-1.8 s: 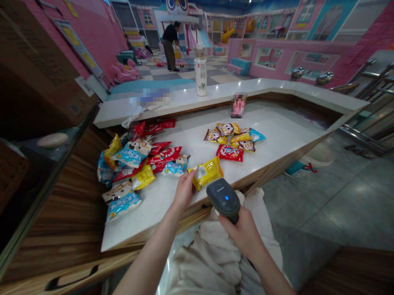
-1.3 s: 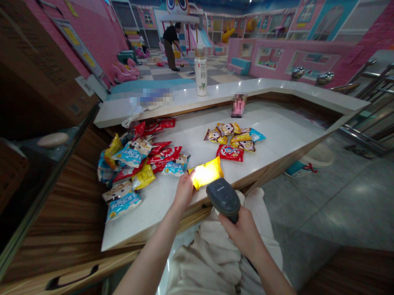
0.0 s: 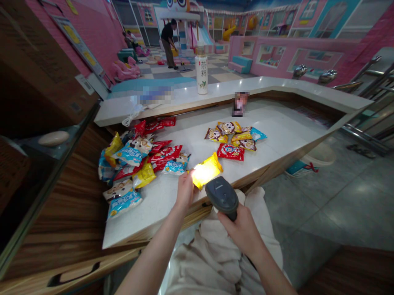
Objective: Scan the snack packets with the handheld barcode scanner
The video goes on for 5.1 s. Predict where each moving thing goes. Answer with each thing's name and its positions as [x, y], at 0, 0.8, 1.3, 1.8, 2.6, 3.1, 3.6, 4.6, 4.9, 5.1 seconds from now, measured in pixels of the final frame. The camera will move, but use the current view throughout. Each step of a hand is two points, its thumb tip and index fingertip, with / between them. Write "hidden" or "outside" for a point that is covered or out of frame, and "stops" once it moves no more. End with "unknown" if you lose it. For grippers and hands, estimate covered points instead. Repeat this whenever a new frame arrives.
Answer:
gray handheld barcode scanner: [223, 197] [225, 197] [225, 197] [223, 197] [224, 197] [237, 195] [238, 195] [235, 198] stops
yellow snack packet: [206, 170] [202, 175] [205, 168] [204, 167] [205, 165] [237, 137] [235, 138] [231, 142] stops
red snack packet: [167, 154] [167, 154] [167, 154] [167, 154] [167, 154] [167, 154] [167, 154] [170, 148] [174, 149] [189, 158]
left hand: [199, 170]/[203, 170] [197, 172]/[192, 165] [203, 172]/[200, 164] [200, 170]/[198, 164] [200, 169]/[198, 162] [225, 147]/[231, 140] unknown
right hand: [219, 211]/[217, 209] [222, 212]/[219, 207] [222, 212]/[219, 206] [220, 212]/[217, 207] [221, 212]/[218, 206] [233, 210]/[234, 213] [233, 209]/[233, 213] [229, 214]/[235, 226] [230, 214]/[232, 223] [230, 213]/[232, 221]

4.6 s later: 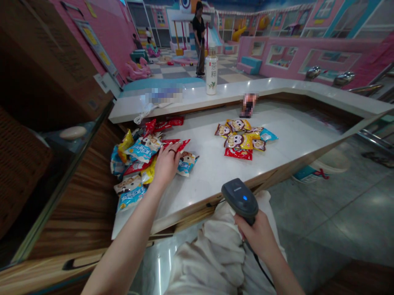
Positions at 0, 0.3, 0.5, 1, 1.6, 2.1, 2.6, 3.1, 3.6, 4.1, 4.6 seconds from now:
gray handheld barcode scanner: [241, 200] [241, 200] [241, 199] [232, 201] [227, 202] [231, 201] [243, 200] [243, 201] [240, 203] [240, 201] [234, 198]
red snack packet: [178, 147] [182, 147] [197, 157] [209, 168] [209, 169] [209, 167] [240, 134] stops
blue snack packet: [187, 163] [187, 163] [187, 163] [187, 163] [187, 163] [187, 163] [187, 163] [187, 163] [188, 163] [201, 163] [206, 170]
left hand: [182, 152]/[184, 146] [175, 143]/[178, 151] [183, 148]/[189, 152] [204, 164]/[205, 163] [203, 164]/[205, 164] [203, 164]/[204, 164] [239, 138]/[244, 129] [223, 157]/[221, 142] [193, 169]/[194, 156] [193, 162]/[197, 159] [203, 173]/[203, 166]
right hand: [235, 215]/[240, 228] [235, 215]/[238, 224] [235, 215]/[237, 223] [227, 216]/[225, 214] [225, 217]/[221, 211] [228, 216]/[226, 213] [239, 215]/[237, 217] [238, 216]/[238, 220] [235, 218]/[235, 223] [235, 218]/[238, 222] [230, 213]/[228, 211]

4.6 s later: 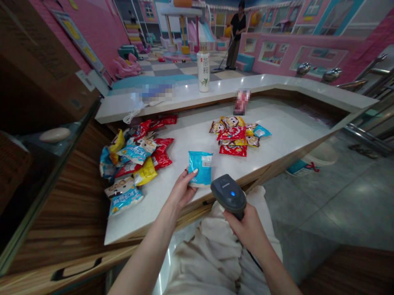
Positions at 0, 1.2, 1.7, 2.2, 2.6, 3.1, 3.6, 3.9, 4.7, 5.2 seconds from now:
gray handheld barcode scanner: [229, 196] [235, 195] [240, 196] [229, 200] [228, 203] [229, 203] [231, 199] [230, 196] [226, 194] [231, 196]
blue snack packet: [200, 169] [202, 159] [219, 128] [206, 135] stops
blue snack packet: [137, 151] [137, 151] [137, 151] [137, 151] [142, 148] [161, 150] [195, 167] [195, 168] [198, 169] [197, 165]
left hand: [198, 172]/[198, 165] [194, 158]/[197, 156] [230, 133]/[230, 122] [181, 154]/[180, 137] [151, 158]/[152, 142] [161, 155]/[159, 144] [188, 162]/[192, 164] [189, 163]/[192, 164] [190, 165]/[194, 165] [190, 161]/[192, 158]
right hand: [225, 210]/[223, 209] [230, 210]/[229, 211] [234, 209]/[235, 214] [224, 215]/[228, 223] [223, 219]/[225, 223] [224, 218]/[226, 224] [226, 215]/[229, 220] [225, 209]/[222, 210] [222, 210]/[219, 209] [225, 210]/[223, 209]

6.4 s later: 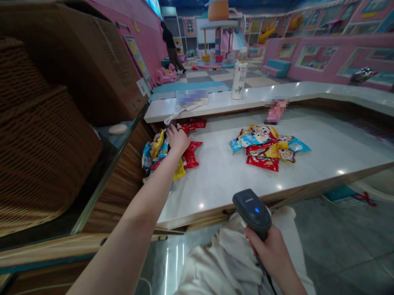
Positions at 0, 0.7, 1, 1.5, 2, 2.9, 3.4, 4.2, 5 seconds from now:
gray handheld barcode scanner: [252, 212] [255, 214] [256, 214] [258, 212] [255, 209] [258, 210] [263, 210] [263, 212] [261, 213]
red snack packet: [183, 131] [197, 141] [208, 153] [227, 173] [229, 173] [229, 173] [244, 159] stops
left hand: [191, 136]/[177, 124] [197, 144]/[197, 134] [196, 153]/[200, 146] [220, 173]/[219, 167] [219, 171]/[221, 166] [220, 171]/[221, 165] [241, 165]/[241, 154] [230, 160]/[235, 150] unknown
right hand: [245, 226]/[249, 237] [248, 230]/[255, 244] [248, 230]/[253, 240] [252, 228]/[255, 235] [250, 223]/[248, 223] [252, 224]/[250, 225] [257, 224]/[255, 226] [255, 227]/[260, 238] [254, 228]/[257, 236]

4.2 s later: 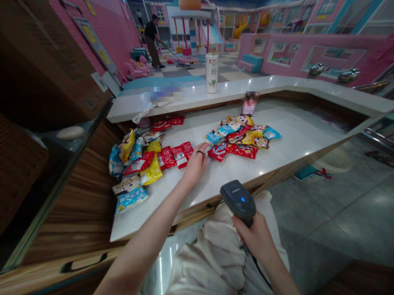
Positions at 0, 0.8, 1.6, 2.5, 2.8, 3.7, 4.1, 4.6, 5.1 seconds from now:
gray handheld barcode scanner: [239, 202] [237, 203] [247, 174] [229, 186] [225, 188] [234, 188] [236, 188] [233, 190] [226, 192]
red snack packet: [183, 154] hidden [208, 171] [197, 161] [197, 161] [205, 147] [228, 148] [221, 148] [221, 148]
right hand: [232, 217]/[237, 226] [232, 219]/[235, 226] [232, 182]/[235, 184] [225, 198]/[227, 199] [222, 201]/[222, 201] [228, 202]/[229, 202] [230, 200]/[231, 204] [226, 203]/[226, 205] [220, 206]/[221, 208]

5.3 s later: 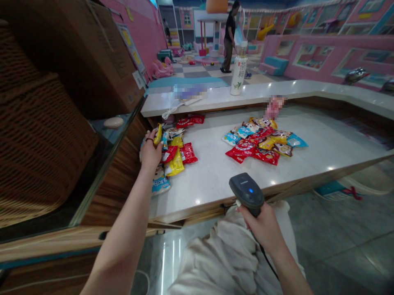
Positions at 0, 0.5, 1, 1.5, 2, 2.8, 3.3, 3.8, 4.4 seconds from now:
gray handheld barcode scanner: [247, 193] [247, 194] [251, 194] [253, 174] [256, 174] [242, 195] [249, 197] [253, 198] [247, 200]
yellow snack packet: [158, 135] [171, 138] [214, 163] [222, 172] [224, 173] [217, 165] [217, 156] [252, 140] [235, 143]
left hand: [163, 143]/[155, 129] [171, 141]/[167, 131] [204, 161]/[208, 159] [221, 178]/[220, 169] [219, 178]/[219, 169] [217, 172]/[213, 162] [212, 157]/[210, 151] [259, 153]/[258, 137] [178, 180]/[171, 163]
right hand: [240, 205]/[240, 208] [240, 206]/[242, 209] [243, 205]/[243, 208] [242, 183]/[245, 181] [246, 184]/[248, 181] [237, 208]/[236, 205] [243, 209]/[242, 204] [245, 210]/[244, 204] [240, 212]/[238, 209]

